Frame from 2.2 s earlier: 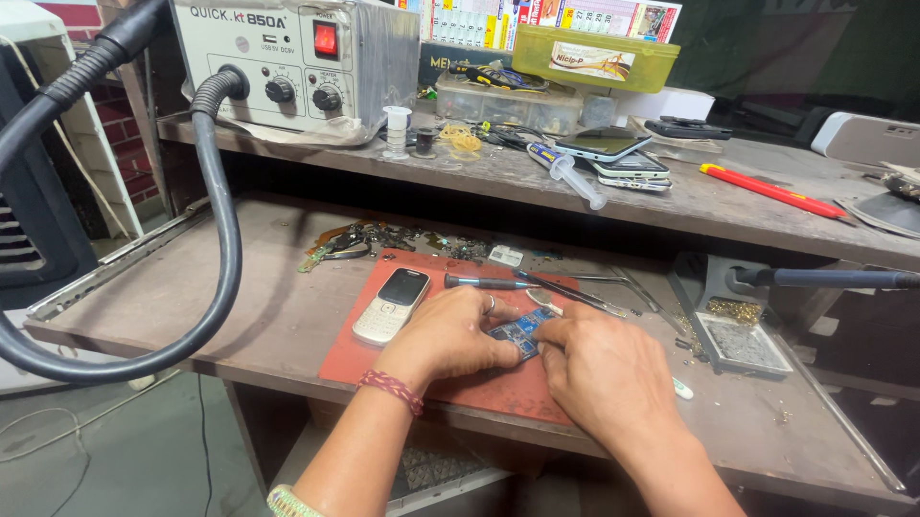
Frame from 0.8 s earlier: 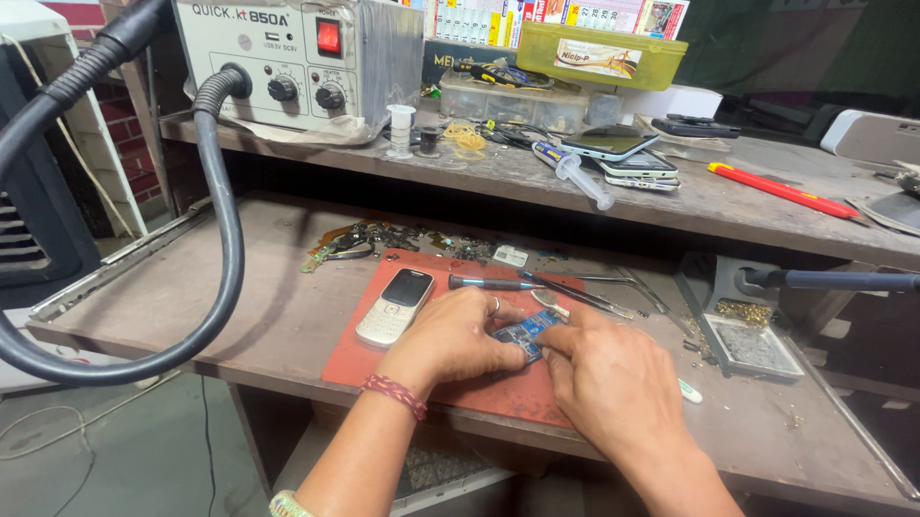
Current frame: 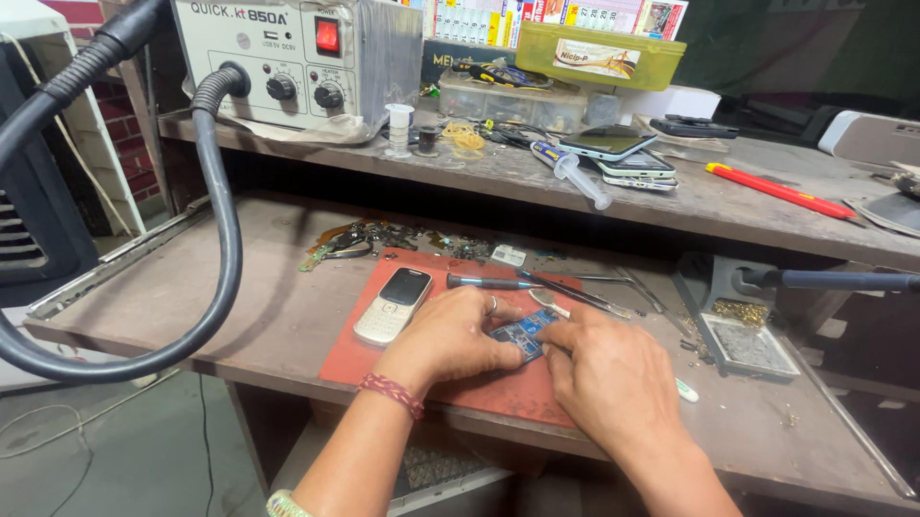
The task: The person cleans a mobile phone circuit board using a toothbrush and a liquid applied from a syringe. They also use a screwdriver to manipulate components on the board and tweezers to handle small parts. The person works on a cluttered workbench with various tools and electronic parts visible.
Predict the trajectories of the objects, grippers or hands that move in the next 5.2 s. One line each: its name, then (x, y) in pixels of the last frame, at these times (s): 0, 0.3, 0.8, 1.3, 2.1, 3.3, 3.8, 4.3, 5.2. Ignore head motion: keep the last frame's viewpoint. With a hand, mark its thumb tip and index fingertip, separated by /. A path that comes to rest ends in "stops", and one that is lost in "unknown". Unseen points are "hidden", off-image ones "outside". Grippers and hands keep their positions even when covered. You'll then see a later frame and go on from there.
white and green toothbrush: (566, 314) (566, 314) (566, 314) (566, 314) (566, 314) (566, 314) (566, 314) (613, 335) (588, 314)
dark metal tweezers: hidden hidden hidden hidden (544, 345) (594, 345) (626, 397) stops
left hand: (515, 361)/(517, 317) (515, 363)/(521, 320) (515, 362)/(517, 319) (515, 360)/(517, 316) (485, 324)/(507, 314) (500, 320)/(500, 317) (483, 315)/(502, 312) (522, 362)/(514, 318) (491, 345)/(497, 303)
right hand: (551, 355)/(541, 336) (556, 347)/(544, 333) (556, 352)/(545, 335) (553, 353)/(544, 333) (540, 352)/(540, 332) (594, 367)/(600, 335) (670, 351)/(670, 346) (624, 352)/(631, 344) (600, 336)/(589, 303)

